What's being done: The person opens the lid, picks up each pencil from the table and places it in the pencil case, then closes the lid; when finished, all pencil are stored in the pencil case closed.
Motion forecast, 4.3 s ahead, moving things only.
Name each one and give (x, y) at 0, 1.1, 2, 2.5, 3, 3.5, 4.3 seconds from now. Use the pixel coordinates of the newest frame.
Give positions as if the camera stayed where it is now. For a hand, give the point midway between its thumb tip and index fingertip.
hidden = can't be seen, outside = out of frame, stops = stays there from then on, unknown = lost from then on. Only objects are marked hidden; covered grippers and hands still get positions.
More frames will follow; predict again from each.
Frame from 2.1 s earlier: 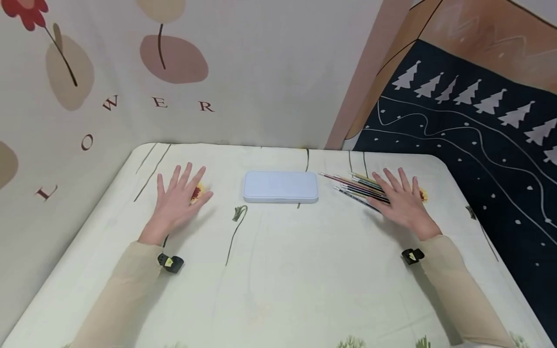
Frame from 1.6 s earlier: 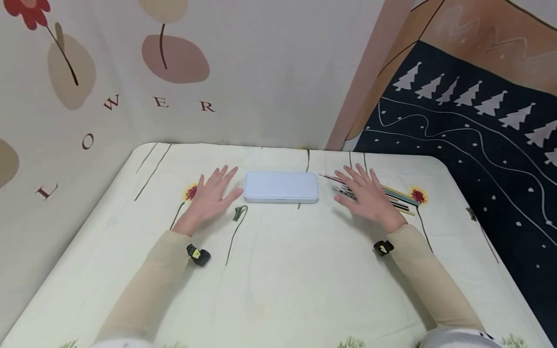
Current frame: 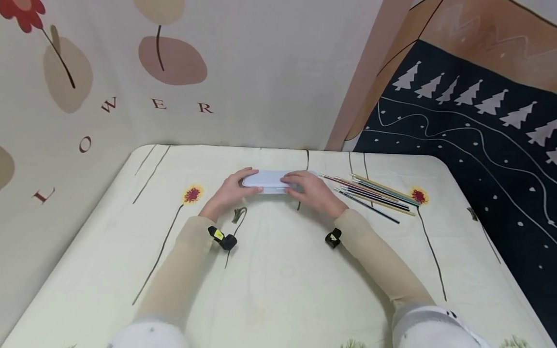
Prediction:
right hand: (275, 185) (278, 179) (279, 182) (293, 183) (300, 180) (303, 162) (307, 146)

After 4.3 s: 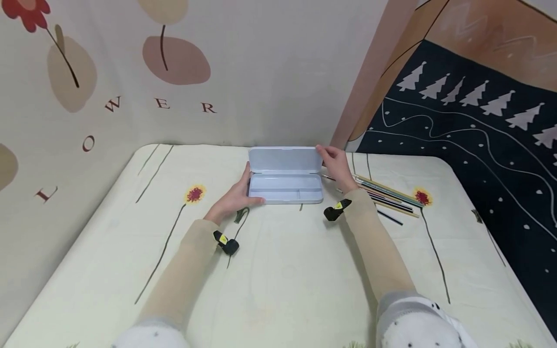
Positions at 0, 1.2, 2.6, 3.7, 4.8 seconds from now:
right hand: (310, 146) (316, 154) (361, 174) (392, 188) (392, 193)

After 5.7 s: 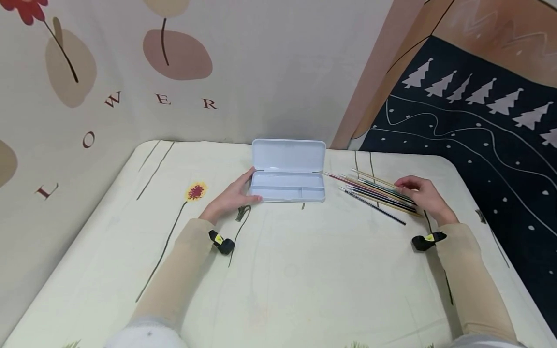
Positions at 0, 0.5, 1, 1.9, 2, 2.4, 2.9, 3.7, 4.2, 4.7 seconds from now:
yellow pencil: (380, 181) (370, 180) (352, 179) (319, 179) (316, 179) (303, 182) (293, 183) (289, 185) (289, 178) (289, 178)
right hand: (390, 185) (378, 183) (362, 182) (329, 180) (326, 180) (311, 182) (299, 182) (294, 183) (295, 182) (301, 180)

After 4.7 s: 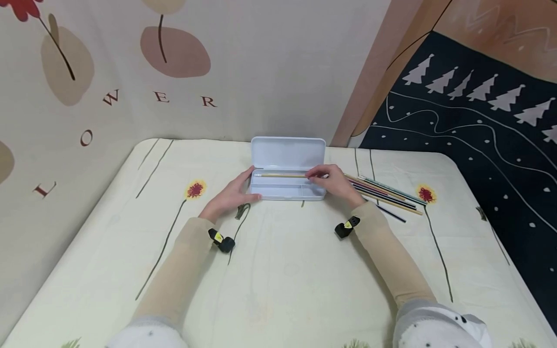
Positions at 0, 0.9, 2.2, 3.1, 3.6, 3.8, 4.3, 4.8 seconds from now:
right hand: (301, 178) (322, 176) (371, 176) (394, 185) (401, 193) stops

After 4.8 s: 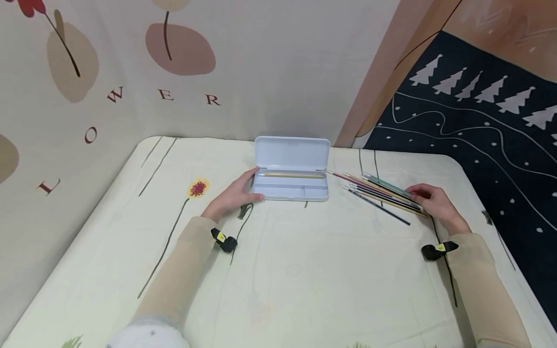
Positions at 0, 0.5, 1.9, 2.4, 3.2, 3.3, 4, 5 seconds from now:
teal green pencil: (393, 188) (389, 188) (353, 185) (334, 182) (304, 178) (302, 178) (292, 182) (291, 174)
right hand: (403, 192) (396, 190) (362, 187) (345, 184) (319, 179) (317, 179) (303, 180) (298, 183)

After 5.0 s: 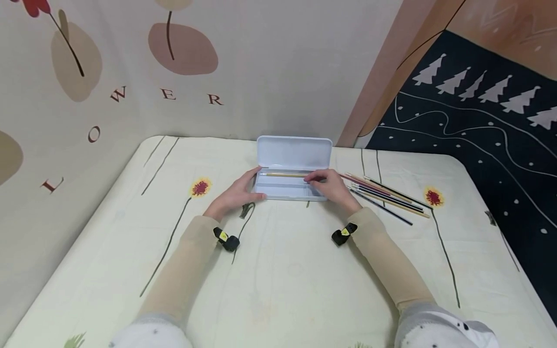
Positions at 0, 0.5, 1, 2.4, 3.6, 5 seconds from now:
dark olive pencil: (399, 193) (399, 193) (399, 193) (399, 193) (390, 190) (381, 185)
right hand: (300, 182) (303, 181) (313, 181) (380, 187) (402, 194) (389, 189)

